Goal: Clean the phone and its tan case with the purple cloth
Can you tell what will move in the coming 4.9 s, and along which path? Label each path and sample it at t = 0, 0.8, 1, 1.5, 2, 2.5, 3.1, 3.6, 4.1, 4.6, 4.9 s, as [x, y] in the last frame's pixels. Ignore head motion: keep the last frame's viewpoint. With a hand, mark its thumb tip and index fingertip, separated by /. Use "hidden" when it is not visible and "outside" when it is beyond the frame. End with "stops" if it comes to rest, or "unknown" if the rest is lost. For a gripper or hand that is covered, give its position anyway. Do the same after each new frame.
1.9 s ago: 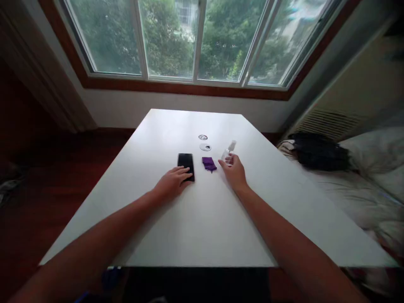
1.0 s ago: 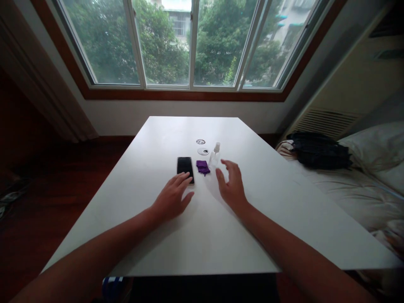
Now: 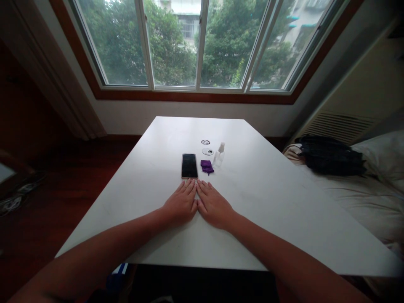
left hand: [197, 201]/[199, 184] [197, 202]/[200, 185] [197, 202]/[199, 186] [197, 201]/[199, 185] [197, 202]/[199, 185] [197, 202]/[199, 185] [196, 201]/[198, 185] [196, 201]/[199, 185] [192, 184]/[195, 178] [169, 165]/[171, 164] [175, 168]/[175, 166]
right hand: [199, 201]/[195, 184] [199, 201]/[196, 185] [199, 201]/[196, 185] [198, 201]/[196, 185] [198, 201]/[195, 185] [198, 201]/[195, 185] [198, 201]/[195, 185] [198, 201]/[195, 185] [204, 189]/[202, 177] [178, 171]/[194, 161] [184, 176]/[192, 160]

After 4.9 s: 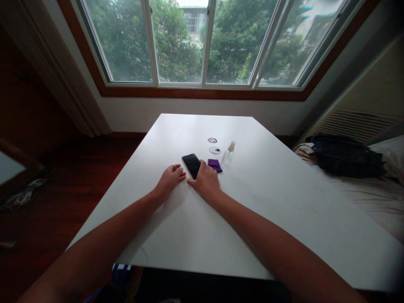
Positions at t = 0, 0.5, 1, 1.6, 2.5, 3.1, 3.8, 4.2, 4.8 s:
black smartphone: [193, 165] [199, 172] [198, 178] [200, 181] [196, 182] [203, 180] [213, 184] [211, 186] [210, 192]
left hand: [184, 168]/[182, 166] [182, 159]/[185, 173] [180, 164]/[181, 180] [183, 167]/[182, 184] [177, 166]/[181, 184] [185, 164]/[189, 180] [194, 170]/[197, 186] [199, 169]/[202, 180] [196, 172]/[198, 182]
right hand: [192, 177]/[201, 160] [205, 190]/[209, 166] [201, 195]/[207, 166] [205, 198]/[206, 172] [199, 200]/[202, 174] [205, 198]/[207, 171] [217, 203]/[217, 175] [219, 202]/[215, 174] [218, 208]/[213, 180]

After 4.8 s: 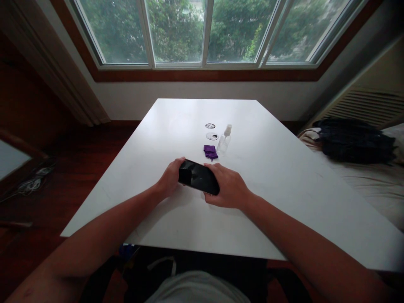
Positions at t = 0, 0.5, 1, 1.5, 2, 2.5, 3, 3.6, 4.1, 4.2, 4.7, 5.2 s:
black smartphone: [199, 177] [201, 170] [202, 169] [202, 168] [203, 166] [208, 175] [208, 183] [208, 183] [203, 182] [202, 180] [198, 171] [201, 175]
tan phone case: hidden hidden hidden hidden hidden [209, 176] [209, 183] [209, 183] [205, 183] [203, 180] [208, 178] [206, 166]
left hand: [185, 156]/[187, 168] [184, 151]/[193, 164] [187, 153]/[196, 160] [187, 154]/[184, 154] [191, 156]/[191, 162] [190, 155]/[193, 162] stops
right hand: [207, 192]/[203, 165] [208, 185]/[208, 158] [207, 186]/[208, 158] [206, 185]/[209, 157] [204, 183]/[210, 157] [213, 165]/[211, 176] [213, 169]/[209, 177] [212, 167]/[214, 179] [209, 170]/[212, 181] [209, 170]/[213, 181] [209, 175]/[213, 182] [205, 169]/[203, 175]

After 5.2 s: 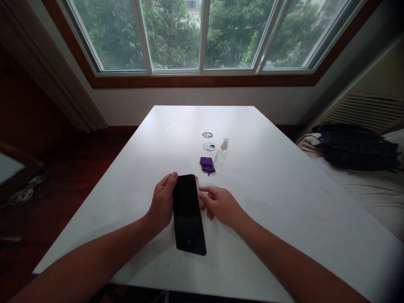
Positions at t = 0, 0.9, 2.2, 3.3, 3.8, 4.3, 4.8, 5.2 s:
black smartphone: [188, 214] [217, 199] [215, 204] stops
tan phone case: [198, 192] [186, 206] [186, 203] [183, 200] stops
small clear spray bottle: [222, 154] [222, 154] [222, 154] [216, 144] [204, 168] [240, 142] [215, 164] [212, 165]
left hand: [178, 173]/[182, 183] [198, 205]/[201, 189] [197, 205]/[201, 189] [191, 149]/[193, 135] [195, 168]/[192, 166] [169, 134]/[169, 143] [187, 159]/[188, 159] [185, 162]/[187, 162]
right hand: [198, 191]/[197, 197] [216, 189]/[215, 196] [215, 196]/[226, 205] [208, 150]/[205, 146] [192, 169]/[199, 169] [222, 144]/[233, 149] [209, 166]/[206, 160] [209, 168]/[207, 163]

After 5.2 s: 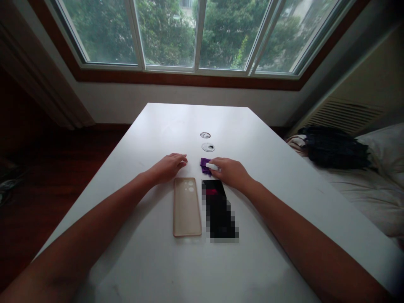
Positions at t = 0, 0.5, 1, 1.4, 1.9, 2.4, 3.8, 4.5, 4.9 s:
purple cloth: [206, 167] [207, 164] [197, 173] [192, 166] [200, 168] [199, 170] [202, 166] stops
small clear spray bottle: [214, 167] [220, 160] [217, 165] [222, 176] [217, 180] [218, 181] [219, 187] stops
left hand: [186, 164]/[188, 163] [191, 164]/[194, 153] [199, 159]/[204, 161] [191, 161]/[194, 154] [203, 171]/[209, 157] [204, 170]/[212, 162] [207, 171]/[212, 154] stops
right hand: [212, 170]/[209, 165] [213, 163]/[213, 160] [205, 168]/[206, 166] [218, 150]/[215, 175] [207, 158]/[210, 182] [206, 160]/[210, 186] [203, 162]/[210, 187] stops

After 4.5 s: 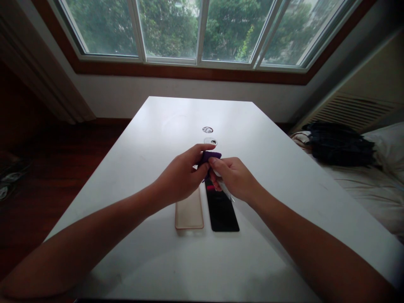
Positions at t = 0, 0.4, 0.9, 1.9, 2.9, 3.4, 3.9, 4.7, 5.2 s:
purple cloth: [208, 158] [208, 157] [208, 157] [183, 153] [203, 155] [200, 153] [198, 156] [208, 163] [210, 174]
small clear spray bottle: [223, 183] [223, 183] [223, 184] [217, 154] [218, 167] [243, 154] [246, 154] [255, 153] [255, 153]
left hand: [210, 166]/[217, 149] [211, 165]/[217, 149] [211, 166]/[216, 150] [190, 164]/[187, 159] [211, 170]/[211, 162] [208, 156]/[211, 151] [202, 152]/[201, 134] [211, 163]/[208, 158] [206, 180]/[200, 173]
right hand: [207, 156]/[214, 181] [206, 157]/[213, 182] [206, 157]/[213, 181] [209, 160]/[212, 151] [207, 166]/[202, 166] [258, 131]/[240, 149] unknown

